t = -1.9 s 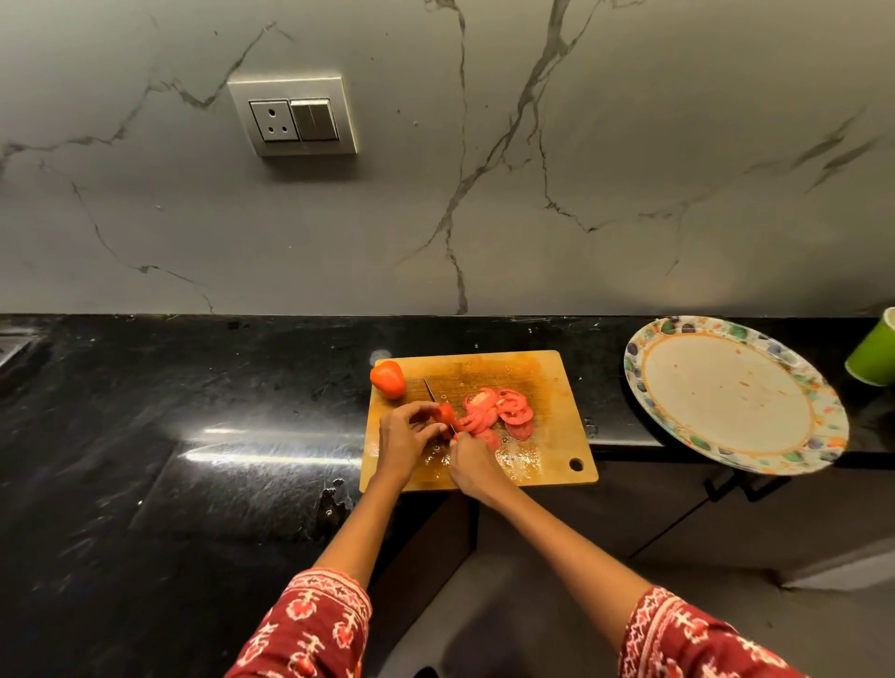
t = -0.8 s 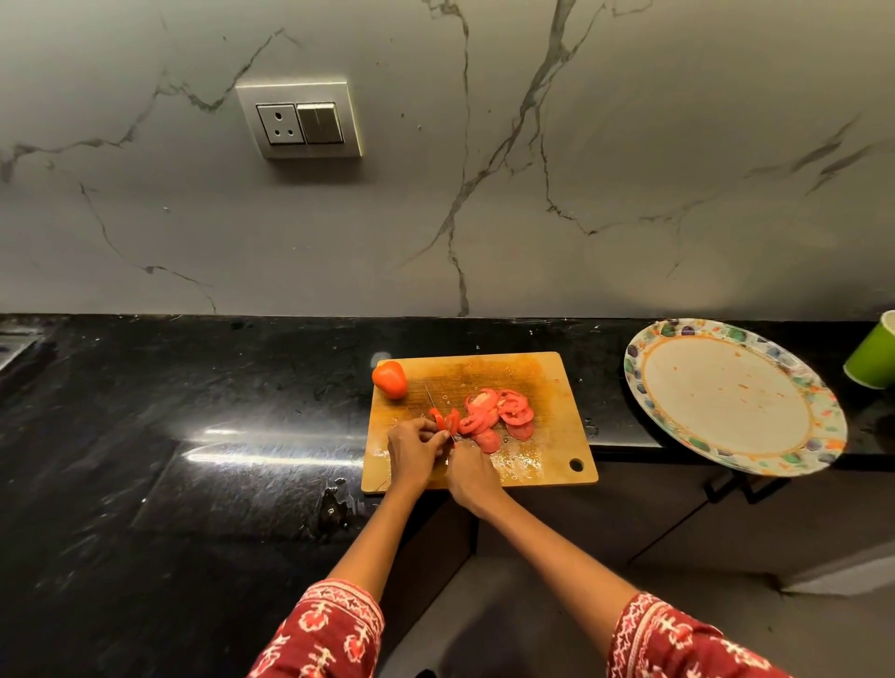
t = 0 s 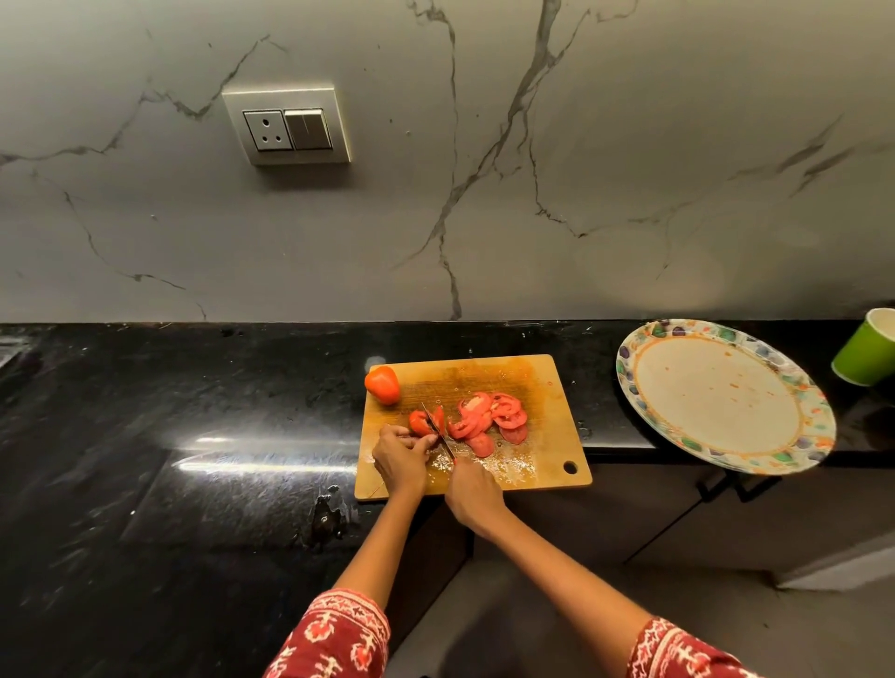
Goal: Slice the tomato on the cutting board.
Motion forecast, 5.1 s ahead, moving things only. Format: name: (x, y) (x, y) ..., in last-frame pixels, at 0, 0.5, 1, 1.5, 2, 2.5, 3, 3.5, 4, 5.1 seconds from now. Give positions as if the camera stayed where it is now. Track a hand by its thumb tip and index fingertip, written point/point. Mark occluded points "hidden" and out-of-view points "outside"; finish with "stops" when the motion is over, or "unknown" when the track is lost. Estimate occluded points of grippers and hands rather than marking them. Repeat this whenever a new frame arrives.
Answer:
red-handled knife: (443, 442) (446, 445) (456, 422) (533, 390) (515, 374) (541, 358) (513, 356) (531, 339) (516, 349) (467, 370)
whole red tomato: (382, 384) (382, 384) (382, 384) (382, 384) (382, 384) (382, 384) (382, 384) (382, 384) (382, 384) (405, 386)
partly sliced tomato piece: (421, 422) (419, 419) (420, 420) (453, 409) hidden hidden hidden hidden hidden hidden
pile of tomato slices: (491, 418) (491, 418) (487, 416) (490, 417) (501, 401) (514, 389) (509, 390) (508, 386) (510, 384) (500, 389)
left hand: (438, 436)/(416, 435) (432, 429)/(427, 433) (432, 433)/(424, 437) (482, 450)/(452, 400) (489, 416)/(477, 385) (470, 435)/(464, 400) (473, 433)/(471, 402) (477, 405)/(467, 379) (483, 410)/(475, 385) (425, 398)/(405, 372)
right hand: (459, 483)/(458, 470) (464, 484)/(462, 473) (469, 453)/(469, 456) (507, 443)/(538, 418) (509, 416)/(522, 398) (532, 395)/(543, 387) (524, 394)/(524, 388) (529, 372)/(534, 361) (522, 377)/(522, 372) (466, 391)/(472, 390)

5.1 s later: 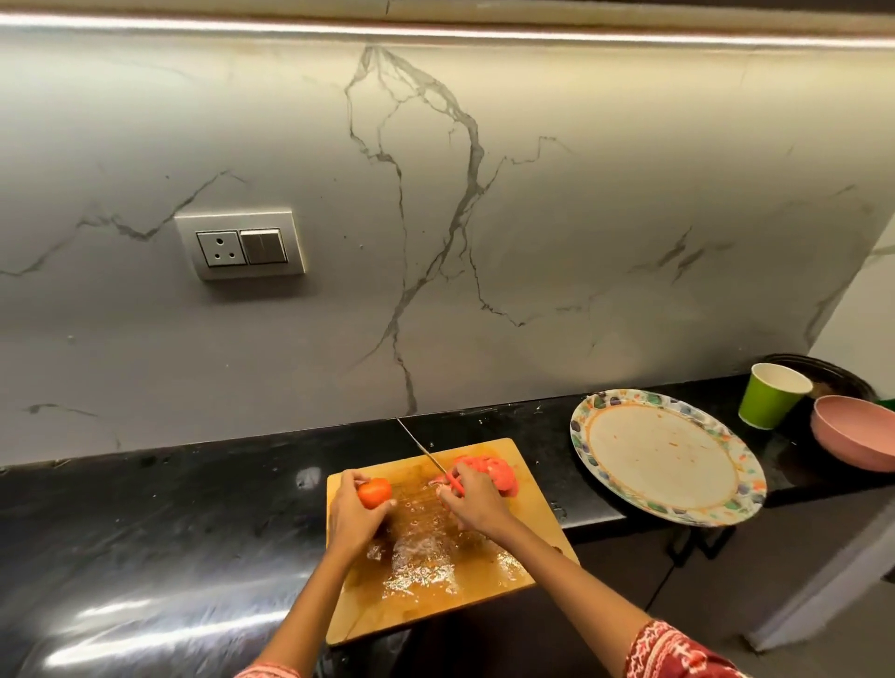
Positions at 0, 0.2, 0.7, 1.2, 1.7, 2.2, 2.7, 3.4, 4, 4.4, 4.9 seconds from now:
red-handled knife: (436, 464) (428, 466) (423, 492) (422, 493) (418, 504) (413, 505) (413, 510) (435, 525) (426, 529) (445, 517) (413, 492)
whole red tomato: (373, 492) (400, 507) (398, 507) (401, 516) (401, 516) (401, 517) (399, 518) (396, 521) stops
left hand: (396, 502)/(372, 476) (413, 527)/(409, 487) (402, 518)/(403, 481) (406, 529)/(397, 493) (413, 533)/(394, 493) (415, 530)/(395, 495) (412, 532)/(392, 499) (405, 537)/(386, 501) (408, 535)/(387, 499) (409, 535)/(387, 499) (405, 550)/(392, 509)
right hand: (438, 487)/(444, 485) (432, 482)/(431, 492) (434, 513)/(429, 541) (434, 517)/(432, 545) (427, 525)/(425, 541) (423, 530)/(424, 529) (432, 536)/(428, 535) (448, 542)/(447, 545) (444, 559)/(444, 558) (462, 546)/(460, 556) (421, 532)/(413, 519)

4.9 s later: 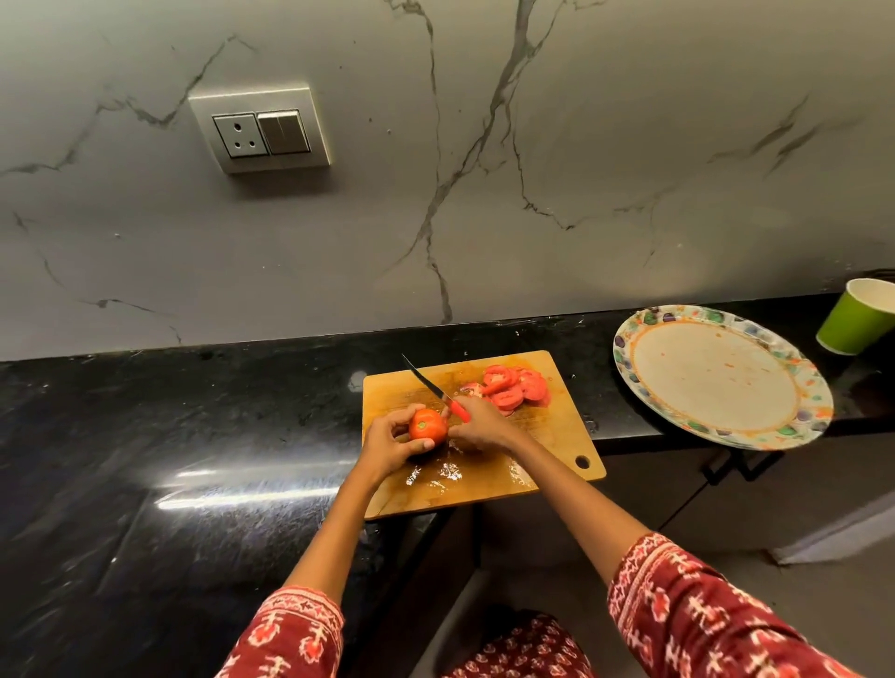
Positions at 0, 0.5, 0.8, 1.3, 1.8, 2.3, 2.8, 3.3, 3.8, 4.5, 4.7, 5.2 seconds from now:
red-handled knife: (442, 396) (440, 393) (490, 382) (507, 369) (452, 411) (451, 413) (447, 420) (450, 425) (448, 422) (459, 444) (462, 410) (451, 414)
left hand: (432, 447)/(421, 410) (433, 439)/(417, 404) (437, 442)/(421, 404) (440, 441)/(424, 403) (446, 433)/(425, 399) (445, 430)/(423, 398) (444, 435)/(421, 401) (445, 438)/(424, 403) stops
right hand: (449, 432)/(442, 421) (447, 429)/(450, 430) (483, 418)/(498, 420) (496, 387)/(501, 399) (470, 435)/(464, 447) (467, 443)/(467, 435) (467, 446)/(462, 440) (475, 454)/(467, 444) (470, 447)/(461, 445) (485, 465)/(478, 461) (471, 437)/(471, 435) (464, 441)/(460, 419)

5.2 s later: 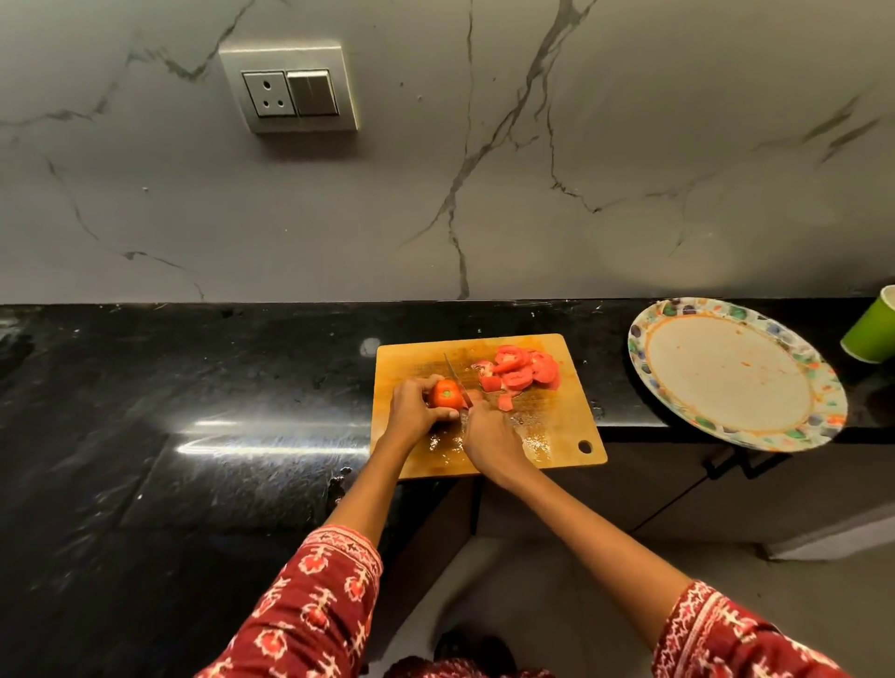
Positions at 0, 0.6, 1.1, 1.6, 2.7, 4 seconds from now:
right hand: (472, 417)/(470, 395) (476, 422)/(477, 405) (457, 406)/(466, 398) (457, 407)/(463, 398) (479, 424)/(472, 405) (486, 422)/(480, 421)

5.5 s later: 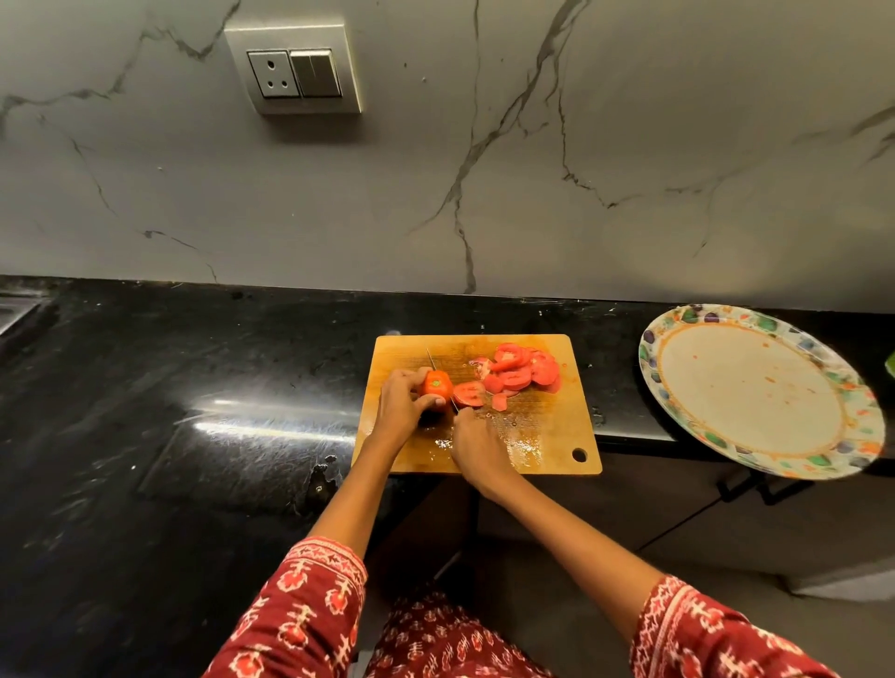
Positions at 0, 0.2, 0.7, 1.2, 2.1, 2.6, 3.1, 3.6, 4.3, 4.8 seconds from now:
red-handled knife: (450, 397) (448, 393) (461, 419) (456, 387) (448, 387) (444, 388) (447, 400) (448, 405) (467, 399) (456, 395)
right hand: (467, 426)/(461, 424) (462, 420)/(458, 418) (488, 447)/(481, 440) (474, 414)/(470, 416) (465, 411)/(463, 409) (461, 417)/(457, 414) (464, 435)/(460, 430) (469, 429)/(463, 425) (490, 429)/(486, 430) (477, 427)/(473, 425)

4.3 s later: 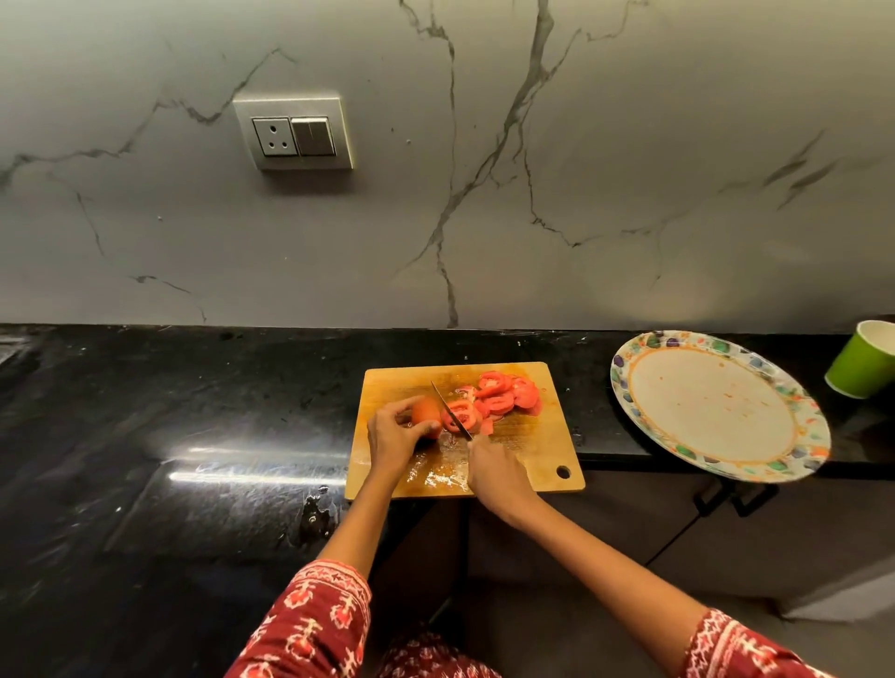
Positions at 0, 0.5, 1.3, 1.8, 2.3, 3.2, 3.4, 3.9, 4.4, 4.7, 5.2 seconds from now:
red-handled knife: (456, 421) (446, 417) (447, 423) (441, 419) (436, 405) (440, 429) (441, 419) (436, 411) (431, 403) (436, 420) (435, 426)
right hand: (479, 448)/(475, 451) (466, 447)/(463, 446) (460, 454)/(459, 447) (460, 450)/(456, 446) (448, 430)/(449, 434) (453, 451)/(452, 456) (455, 442)/(455, 447) (451, 436)/(452, 442) (442, 428)/(443, 429) (446, 438)/(446, 443) (447, 442)/(445, 441)

